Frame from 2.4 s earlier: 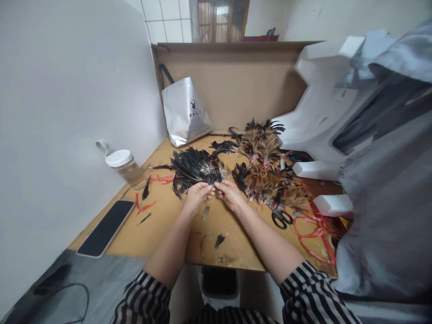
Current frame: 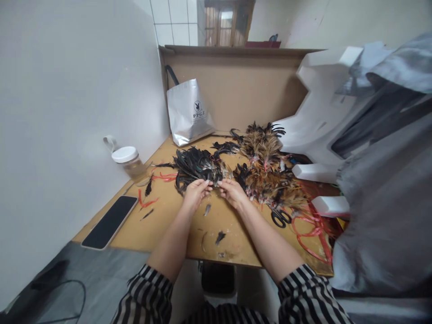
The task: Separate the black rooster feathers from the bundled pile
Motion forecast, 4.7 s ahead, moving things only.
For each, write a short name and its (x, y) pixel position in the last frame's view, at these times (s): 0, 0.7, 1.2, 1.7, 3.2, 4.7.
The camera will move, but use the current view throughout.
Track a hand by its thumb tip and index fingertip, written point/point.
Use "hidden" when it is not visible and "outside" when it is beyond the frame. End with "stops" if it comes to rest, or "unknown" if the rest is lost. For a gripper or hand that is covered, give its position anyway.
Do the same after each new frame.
small bunch of brown and black feathers: (207, 176) (213, 180) (213, 180) (214, 180) (197, 171) (172, 169)
left hand: (209, 182)/(208, 183) (216, 187)/(215, 188) (216, 185)/(214, 187) (216, 186)/(214, 188) (200, 178)/(198, 180) (175, 174)/(176, 175)

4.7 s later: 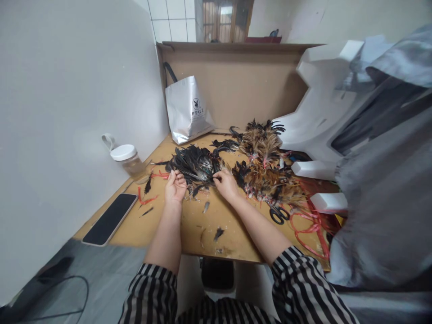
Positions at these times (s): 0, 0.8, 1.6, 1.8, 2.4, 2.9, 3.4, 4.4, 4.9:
small bunch of brown and black feathers: (171, 167) (174, 166) (176, 167) (177, 167) (194, 172) (200, 173) (206, 173) (208, 176) (178, 163)
left hand: (174, 172)/(174, 173) (179, 173)/(178, 173) (180, 172)/(179, 173) (182, 172)/(181, 173) (197, 176)/(194, 178) (202, 179)/(199, 180) (206, 179)/(204, 180) (210, 183)/(209, 185) (182, 172)/(181, 172)
right hand: (216, 179)/(214, 177) (206, 166)/(209, 168) (210, 183)/(208, 183) (212, 180)/(211, 178) (211, 177)/(210, 178) (209, 177)/(207, 174) (210, 177)/(211, 180) (211, 179)/(211, 181) (208, 185)/(206, 186)

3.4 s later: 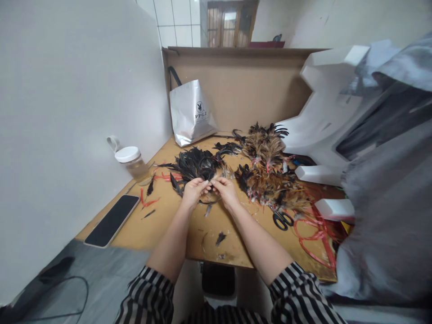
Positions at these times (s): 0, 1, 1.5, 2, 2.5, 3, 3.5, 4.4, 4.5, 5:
small bunch of brown and black feathers: (209, 176) (211, 179) (181, 166) (181, 165) (195, 168) (211, 174) (202, 170) (206, 170) (208, 172) (215, 176)
long curved black feather: (175, 185) (175, 185) (175, 185) (175, 185) (175, 185) (175, 185) (175, 185) (173, 186) (172, 187) (168, 191)
left hand: (208, 183)/(206, 183) (212, 186)/(211, 188) (185, 174)/(183, 175) (185, 174)/(184, 176) (197, 178)/(195, 180) (208, 183)/(205, 186) (201, 179)/(202, 181) (205, 181)/(204, 183) (208, 183)/(207, 184) (212, 187)/(213, 186)
right hand: (213, 181)/(213, 183) (213, 183)/(214, 185) (210, 188)/(209, 190) (204, 188)/(205, 190) (217, 181)/(218, 182) (217, 181)/(217, 183) (230, 178)/(229, 180) (230, 176)/(230, 178) (227, 176)/(229, 178) (215, 184)/(215, 184)

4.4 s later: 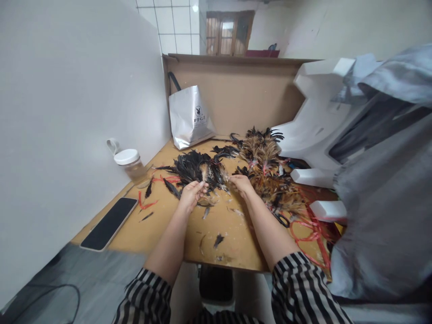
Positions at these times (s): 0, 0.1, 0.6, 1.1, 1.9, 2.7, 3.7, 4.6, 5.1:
small bunch of brown and black feathers: (205, 173) (207, 174) (214, 179) (215, 179) (214, 180) (216, 182) (216, 181) (202, 173) (201, 173)
left hand: (204, 184)/(203, 185) (206, 185)/(205, 186) (211, 189)/(211, 188) (212, 191)/(211, 192) (213, 190)/(211, 191) (215, 192)/(212, 194) (214, 192)/(213, 195) (205, 184)/(204, 187) (205, 184)/(204, 187)
right hand: (228, 178)/(228, 181) (225, 179)/(226, 180) (213, 186)/(214, 187) (214, 187)/(214, 187) (216, 187)/(216, 187) (215, 189)/(217, 191) (215, 188)/(217, 190) (223, 171)/(226, 177) (225, 174)/(230, 178)

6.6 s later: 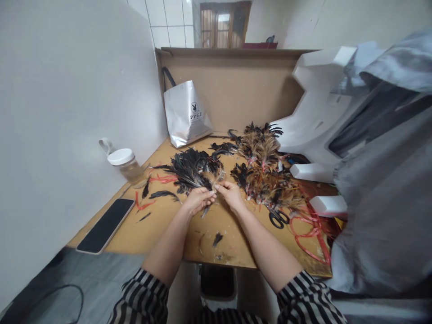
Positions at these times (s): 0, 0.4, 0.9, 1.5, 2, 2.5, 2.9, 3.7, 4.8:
small bunch of brown and black feathers: (211, 180) (203, 177) (202, 176) (201, 175) (203, 177) (208, 180) (206, 179) (202, 176) (178, 168)
small brown feather: hidden hidden (225, 167) (226, 168) (225, 172) (219, 177) (219, 179) (219, 183) (222, 184)
left hand: (215, 193)/(214, 195) (210, 187)/(210, 191) (207, 185)/(206, 188) (206, 185)/(205, 188) (209, 188)/(208, 189) (211, 190)/(211, 190) (210, 188)/(209, 190) (205, 185)/(204, 187) (184, 177)/(183, 182)
right hand: (216, 186)/(216, 188) (224, 179)/(223, 180) (223, 169)/(226, 173) (226, 173)/(228, 175) (222, 183)/(224, 180) (218, 187)/(219, 187) (217, 188)/(218, 189) (217, 190)/(218, 192) (221, 188)/(223, 190)

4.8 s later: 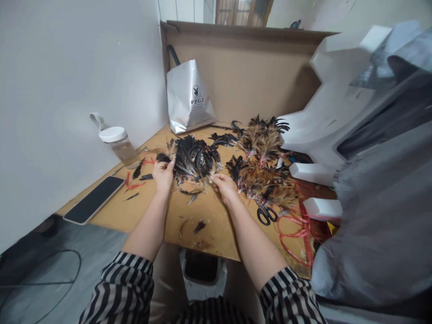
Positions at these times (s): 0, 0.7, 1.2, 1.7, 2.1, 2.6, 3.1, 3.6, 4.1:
small bunch of brown and black feathers: (169, 151) (179, 155) (203, 170) (205, 170) (205, 167) (203, 167) (192, 160) (191, 160) (196, 164)
small brown feather: hidden hidden hidden hidden hidden hidden (219, 162) (218, 161) (205, 161)
left hand: (175, 161)/(173, 167) (184, 164)/(182, 168) (201, 181)/(203, 180) (202, 182)/(203, 182) (206, 179)/(203, 182) (203, 178)/(202, 182) (197, 171)/(196, 173) (196, 171)/(196, 172) (200, 175)/(200, 175)
right hand: (211, 177)/(213, 179) (211, 175)/(214, 177) (207, 176)/(208, 177) (205, 178)/(206, 177) (206, 175)/(207, 177) (209, 174)/(210, 176) (219, 164)/(219, 167) (218, 163)/(220, 165) (209, 166)/(209, 167)

